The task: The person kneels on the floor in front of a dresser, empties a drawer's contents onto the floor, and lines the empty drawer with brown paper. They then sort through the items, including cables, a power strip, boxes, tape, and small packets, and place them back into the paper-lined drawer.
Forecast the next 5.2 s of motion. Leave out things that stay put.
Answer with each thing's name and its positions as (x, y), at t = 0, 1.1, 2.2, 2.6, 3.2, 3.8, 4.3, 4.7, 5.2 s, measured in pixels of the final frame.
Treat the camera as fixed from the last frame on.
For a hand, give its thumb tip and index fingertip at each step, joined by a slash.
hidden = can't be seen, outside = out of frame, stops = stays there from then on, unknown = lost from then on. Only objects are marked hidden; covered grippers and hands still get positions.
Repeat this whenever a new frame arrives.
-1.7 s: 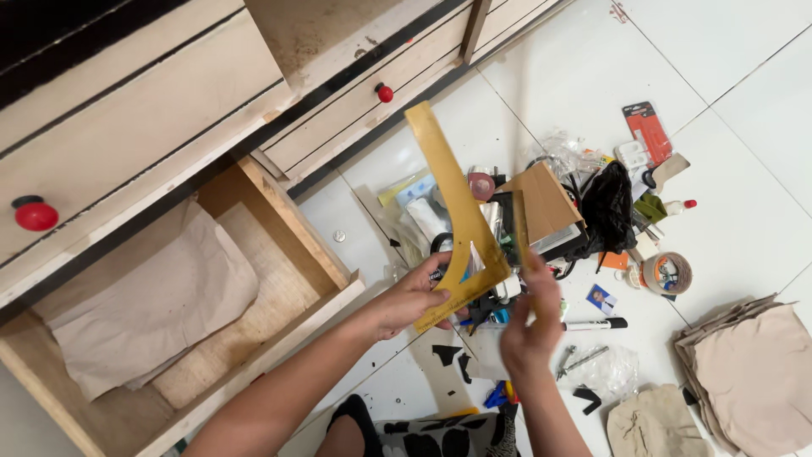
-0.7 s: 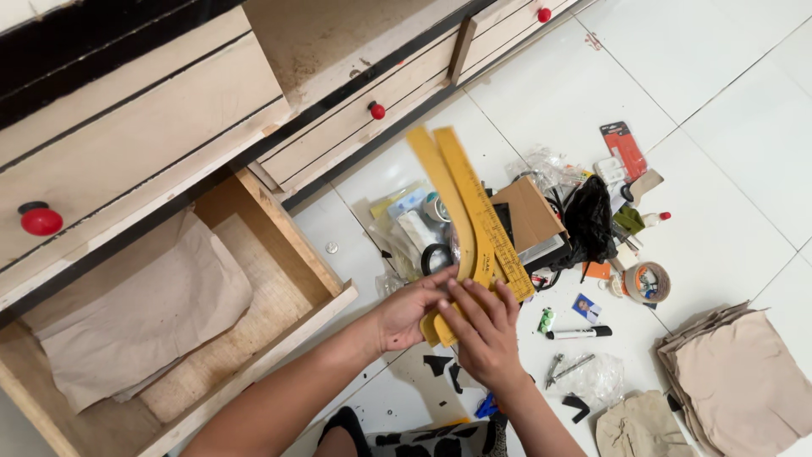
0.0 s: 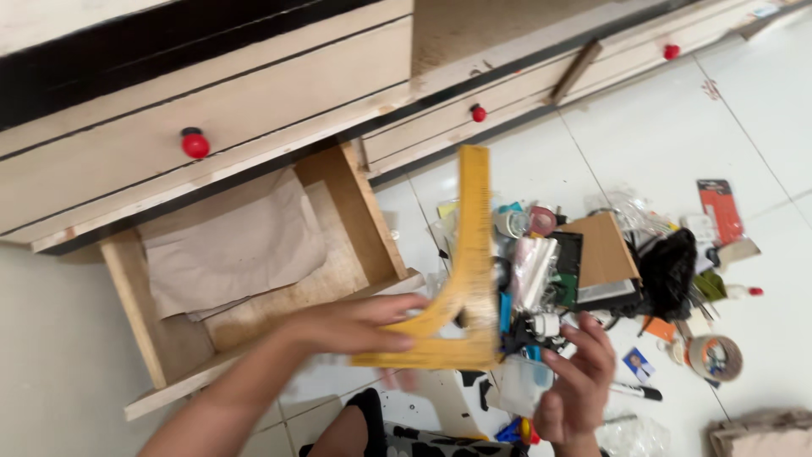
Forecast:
yellow L-shaped ruler with markings: (471, 298) (354, 239) (342, 272) stops
clear plastic bag with pink and white contents: (534, 270) (534, 270) (533, 262) (570, 273) (446, 331) (440, 336) (487, 359) stops
flat brown cardboard box: (600, 251) (600, 251) (600, 251) (600, 251) (600, 251) (609, 259) (600, 305) (536, 322) (533, 326)
black pouch with white papers and CD: (606, 294) (606, 294) (606, 294) (606, 294) (606, 294) (601, 308) (597, 321) (592, 335) (584, 359)
left hand: (413, 342)/(440, 316) (341, 269)/(349, 254) (443, 307)/(443, 268) (459, 323)/(463, 286) (451, 310)/(452, 306) (446, 326)/(442, 326) (477, 286)/(484, 296) (499, 329)/(497, 310) (497, 299)/(508, 294)
right hand: (555, 394)/(549, 352) (488, 346)/(484, 334) (514, 288)/(555, 268) (559, 282)/(568, 283) (457, 358)/(460, 332) (618, 265)/(635, 266) (647, 331)/(651, 304) (609, 331)/(627, 298) (600, 361)/(602, 372)

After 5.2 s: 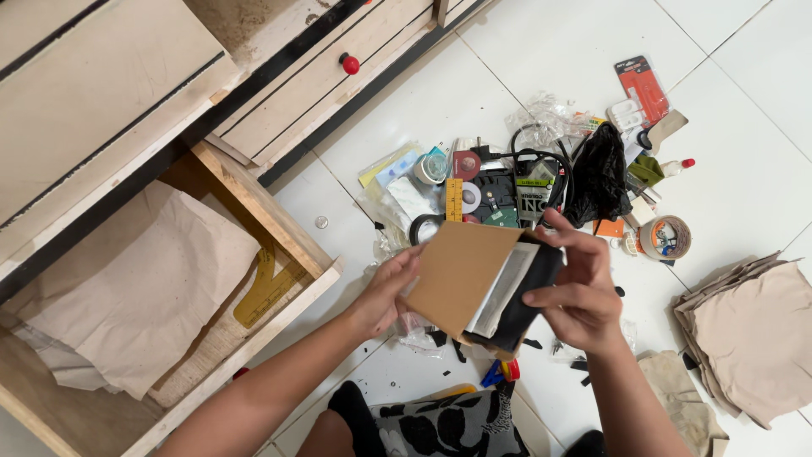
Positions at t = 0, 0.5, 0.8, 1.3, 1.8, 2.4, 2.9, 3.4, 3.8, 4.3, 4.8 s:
flat brown cardboard box: (459, 275) (440, 260) (437, 251) (460, 239) (526, 234) (577, 256) (555, 268) (547, 256) (557, 266) (569, 267) (566, 266)
black pouch with white papers and CD: (518, 292) (514, 268) (498, 257) (534, 230) (570, 229) (659, 280) (632, 287) (612, 268) (613, 293) (624, 302) (627, 276)
left hand: (418, 258)/(435, 246) (406, 256)/(400, 239) (409, 257)/(404, 236) (420, 233)/(426, 235) (459, 209)/(477, 222) (517, 225)/(535, 238) (497, 235)/(511, 248) (492, 218)/(498, 228) (509, 222)/(514, 233) (532, 215)/(531, 221) (520, 222)/(525, 234)
right hand: (527, 293)/(527, 305) (512, 275)/(528, 256) (514, 267)/(518, 249) (535, 247)/(547, 239) (587, 245)/(593, 234) (676, 300)/(666, 277) (633, 301)/(648, 274) (612, 280)/(610, 263) (619, 306)/(623, 289) (617, 314)/(611, 297) (608, 290)/(611, 282)

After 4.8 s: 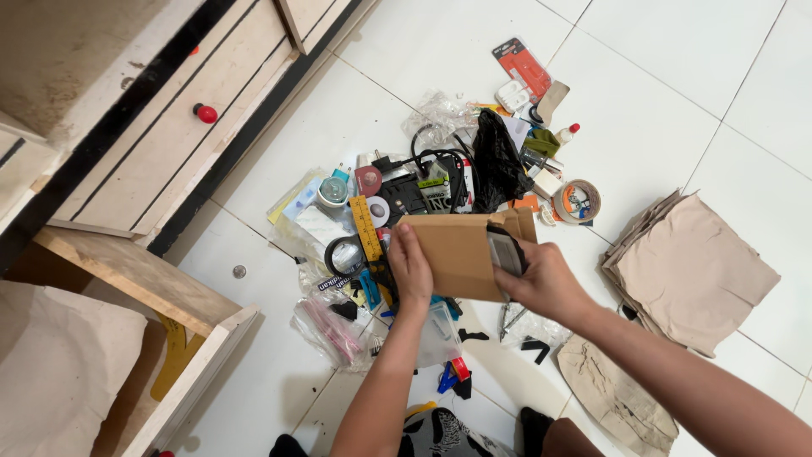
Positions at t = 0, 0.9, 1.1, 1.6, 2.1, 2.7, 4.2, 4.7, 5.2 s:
flat brown cardboard box: (454, 255) (379, 246) (384, 250) (366, 242) (334, 231) (342, 280) (382, 249) (417, 250) (419, 257)
black pouch with white papers and CD: (506, 251) (482, 233) (483, 235) (495, 232) (500, 232) (495, 238) (461, 238) (489, 236) (493, 243)
small white square paper: hidden (385, 252) (396, 257) (380, 285) (380, 285) (380, 285) (380, 285) hidden hidden
left hand: (402, 224)/(418, 233) (332, 222)/(349, 227) (340, 225)/(352, 237) (333, 219)/(314, 220) (289, 218)/(274, 216) (284, 238)/(323, 232) (314, 246)/(338, 232) (353, 236)/(372, 228) (361, 231)/(378, 224)
right hand: (494, 269)/(497, 261) (493, 238)/(496, 225) (493, 237)/(497, 225) (506, 233)/(510, 224) (511, 234)/(516, 224) (506, 242)/(509, 229) (472, 250)/(474, 235) (480, 240)/(482, 224) (488, 248)/(487, 233)

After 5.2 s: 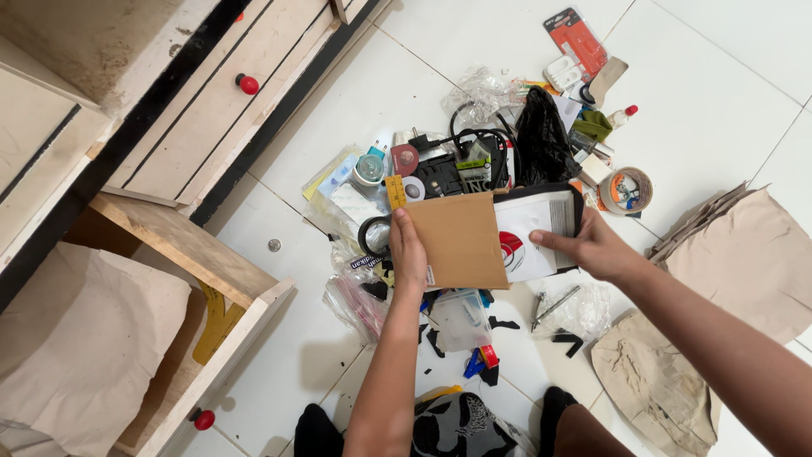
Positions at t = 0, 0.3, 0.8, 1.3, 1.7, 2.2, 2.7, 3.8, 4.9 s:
flat brown cardboard box: (455, 241) (471, 237) (464, 245) (469, 247) (469, 247) (502, 294) (515, 272) (514, 243) (485, 230)
black pouch with white papers and CD: (537, 231) (526, 223) (520, 226) (523, 232) (521, 239) (525, 258) (536, 237) (580, 221) (538, 198)
left hand: (398, 211)/(414, 205) (412, 220)/(424, 216) (404, 231)/(420, 221) (408, 230)/(425, 221) (477, 240)/(435, 209) (513, 293)/(489, 219) (508, 275)/(504, 250) (461, 248)/(454, 230) (485, 235)/(448, 216)
right hand: (532, 236)/(530, 220) (516, 226)/(523, 208) (532, 219)/(538, 212) (524, 225)/(512, 225) (535, 217)/(514, 229) (522, 234)/(520, 245) (558, 217)/(563, 224) (578, 214)/(574, 195) (540, 218)/(535, 223)

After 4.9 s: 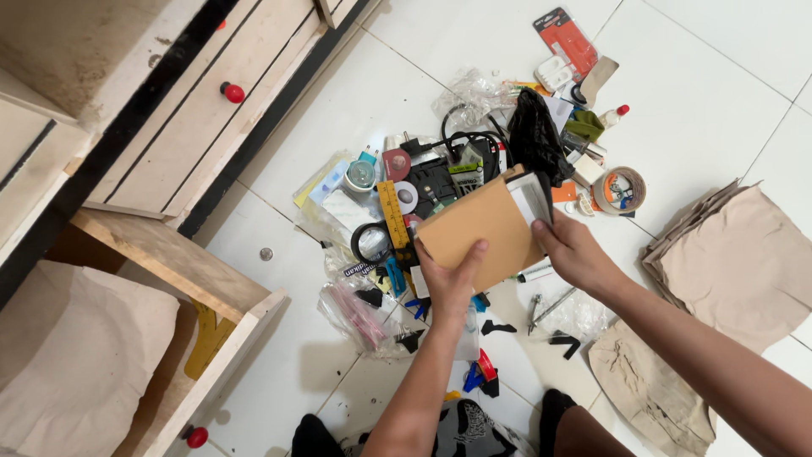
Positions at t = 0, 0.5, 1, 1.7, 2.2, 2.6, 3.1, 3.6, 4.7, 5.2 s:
flat brown cardboard box: (480, 236) (506, 241) (512, 257) (429, 216) (271, 182) (224, 207) (100, 411) (111, 452) hidden outside
black pouch with white papers and CD: (532, 203) (546, 186) (525, 191) (420, 160) (246, 106) (209, 149) outside outside hidden outside
brown paper liner sheets: (79, 357) (79, 357) (79, 357) (79, 357) (44, 374) (24, 387) stops
left hand: (479, 242)/(441, 223) (481, 243)/(447, 202) (494, 243)/(468, 192) (354, 220)/(337, 169) (167, 348)/(139, 293) (145, 386)/(139, 320) outside outside (241, 280)/(272, 256) (408, 255)/(397, 247)
right hand: (534, 222)/(529, 227) (548, 202)/(545, 198) (527, 221)/(543, 187) (439, 232)/(431, 191) (295, 201)/(290, 166) (253, 235)/(243, 198) (60, 416)/outside outside/(65, 450) (448, 127)/(433, 111) (446, 213)/(473, 201)

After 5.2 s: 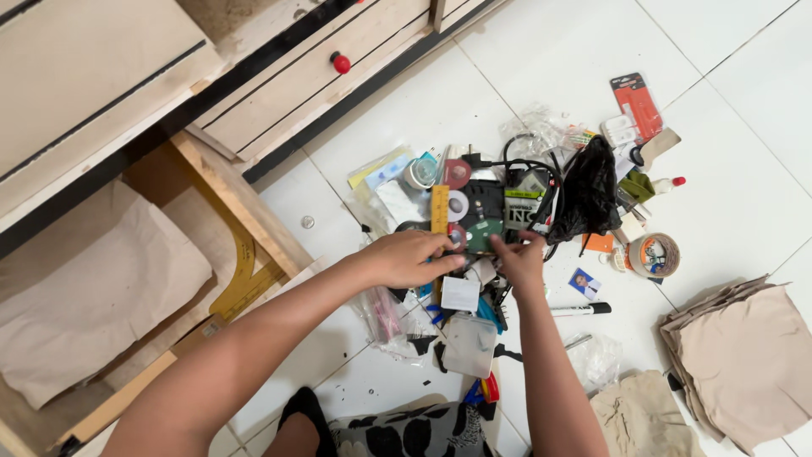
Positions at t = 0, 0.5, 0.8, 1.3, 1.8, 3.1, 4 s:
hard drive with green circuit board: (483, 217) (517, 196) (474, 199) (76, 345) (44, 395) hidden (116, 384)
neon sticky note packet: (523, 206) (523, 206) (523, 206) (523, 206) (523, 206) (493, 190) (447, 242)
left hand: (460, 264)/(445, 253) (405, 221)/(412, 209) (308, 209)/(328, 199) outside/(18, 234) outside (289, 272)/(311, 244) (407, 231)/(408, 214)
right hand: (489, 235)/(516, 231) (542, 221)/(551, 200) (532, 225)/(520, 213) (162, 318)/(110, 313) (74, 371)/(50, 366) (463, 209)/(477, 183) (485, 247)/(479, 250)

